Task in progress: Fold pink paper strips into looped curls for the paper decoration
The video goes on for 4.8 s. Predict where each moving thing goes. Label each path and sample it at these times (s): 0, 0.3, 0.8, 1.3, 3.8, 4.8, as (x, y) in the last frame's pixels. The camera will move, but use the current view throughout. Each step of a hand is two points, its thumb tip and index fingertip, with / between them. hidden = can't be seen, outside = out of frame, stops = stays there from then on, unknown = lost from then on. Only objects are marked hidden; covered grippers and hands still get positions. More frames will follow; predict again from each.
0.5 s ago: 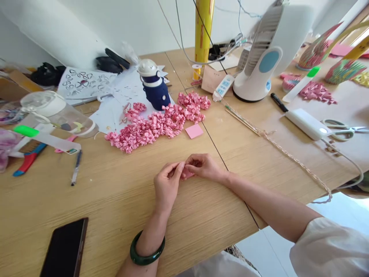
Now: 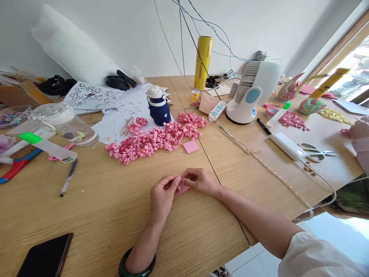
right hand: (179, 181)/(180, 183) (180, 179)/(180, 182) (178, 181)/(181, 183) (178, 182)/(180, 183) (333, 131)/(331, 133) (182, 168)/(183, 171)

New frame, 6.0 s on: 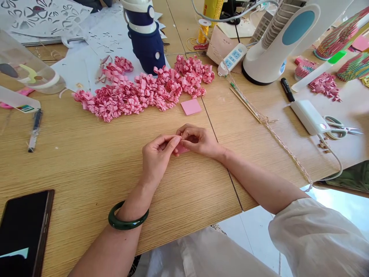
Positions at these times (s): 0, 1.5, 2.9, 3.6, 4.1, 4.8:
right hand: (177, 142)/(183, 146) (178, 141)/(181, 143) (178, 141)/(182, 145) (179, 142)/(182, 146) (178, 140)/(181, 144) (181, 138)/(182, 137)

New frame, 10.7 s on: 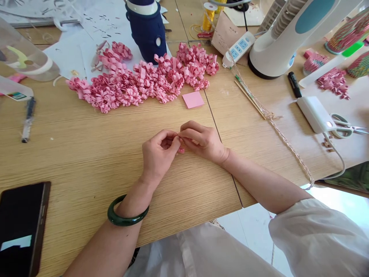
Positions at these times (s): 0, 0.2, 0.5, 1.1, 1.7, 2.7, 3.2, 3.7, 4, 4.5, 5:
left hand: (181, 137)/(180, 140) (179, 135)/(178, 139) (176, 129)/(176, 136) (179, 130)/(177, 133) (178, 132)/(177, 132) (181, 134)/(180, 132) (185, 137)/(181, 128) (185, 136)/(181, 121) (185, 136)/(183, 133) stops
right hand: (182, 137)/(181, 139) (182, 137)/(179, 137) (190, 133)/(175, 133) (191, 127)/(181, 121) (186, 131)/(179, 132) (180, 130)/(180, 136) (180, 134)/(183, 138) (181, 132)/(185, 135) stops

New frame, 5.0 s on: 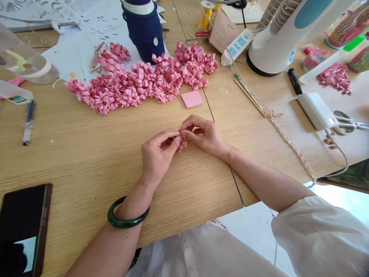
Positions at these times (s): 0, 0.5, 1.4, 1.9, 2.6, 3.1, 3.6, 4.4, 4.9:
small pink paper piece: (183, 142) (185, 139) (184, 142) (183, 140) (183, 140) (181, 137) (179, 139) stops
left hand: (184, 136)/(184, 135) (182, 136)/(185, 136) (184, 137)/(184, 139) (180, 135)/(185, 140) (180, 133)/(183, 139) (178, 130)/(180, 134) (177, 130)/(177, 134) (176, 131)/(174, 131) (176, 131)/(172, 131)
right hand: (179, 132)/(182, 133) (182, 131)/(184, 135) (177, 135)/(182, 135) (180, 134)/(183, 135) (180, 132)/(179, 134) (182, 130)/(178, 131) (187, 125)/(180, 124) (178, 137)/(183, 140) (177, 139)/(181, 138)

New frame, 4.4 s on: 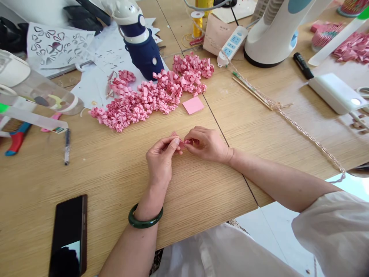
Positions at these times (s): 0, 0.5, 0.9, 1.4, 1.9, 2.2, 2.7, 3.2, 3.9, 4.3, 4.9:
left hand: (180, 139)/(178, 139) (180, 138)/(177, 139) (181, 139)/(177, 139) (183, 139)/(177, 139) (183, 140)/(177, 140) (183, 141)/(178, 141) (182, 142)/(178, 143) (172, 137)/(172, 134) (181, 140)/(182, 135) (179, 140)/(182, 139) (179, 139)/(182, 139)
right hand: (183, 144)/(188, 146) (182, 146)/(186, 144) (184, 142)/(188, 145) (184, 141)/(187, 145) (184, 142)/(187, 144) (184, 142)/(187, 144) (184, 142)/(185, 144) (188, 137)/(189, 142) (187, 139)/(190, 144) stops

